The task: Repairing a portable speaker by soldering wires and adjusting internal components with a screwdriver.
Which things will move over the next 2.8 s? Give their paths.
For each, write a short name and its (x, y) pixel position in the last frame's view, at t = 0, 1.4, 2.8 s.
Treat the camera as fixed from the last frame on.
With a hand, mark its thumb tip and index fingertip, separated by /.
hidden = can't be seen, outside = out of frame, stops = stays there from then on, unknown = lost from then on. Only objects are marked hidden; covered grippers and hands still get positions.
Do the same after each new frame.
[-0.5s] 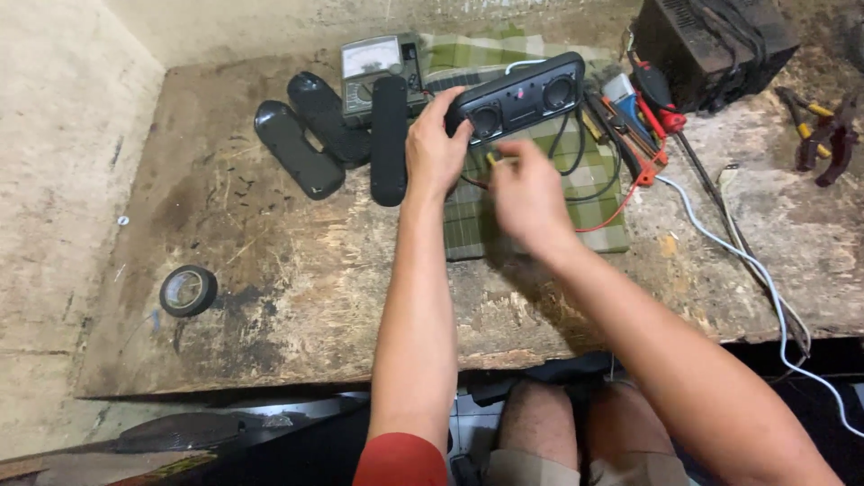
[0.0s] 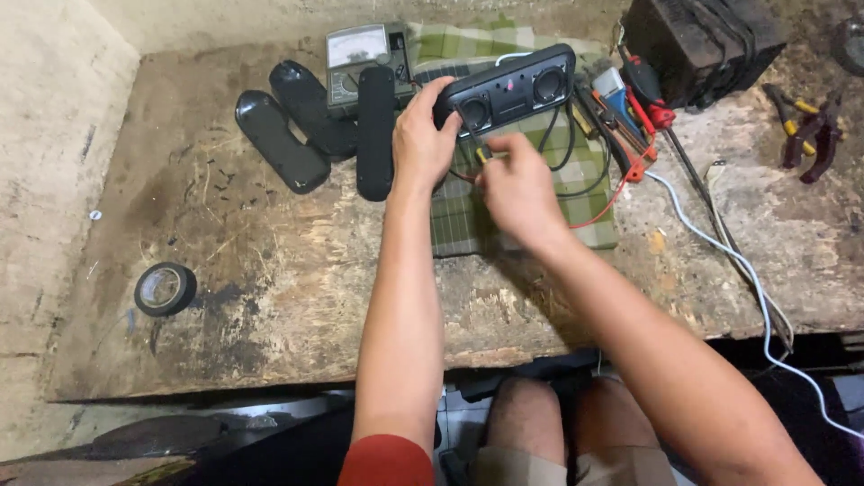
yellow and black screwdriver: (482, 154) (508, 106) (509, 117)
left hand: (453, 117)/(451, 80) (267, 194)/(266, 193) (447, 57)/(454, 46)
right hand: (497, 166)/(488, 144) (511, 121)/(515, 91) (508, 133)/(515, 96)

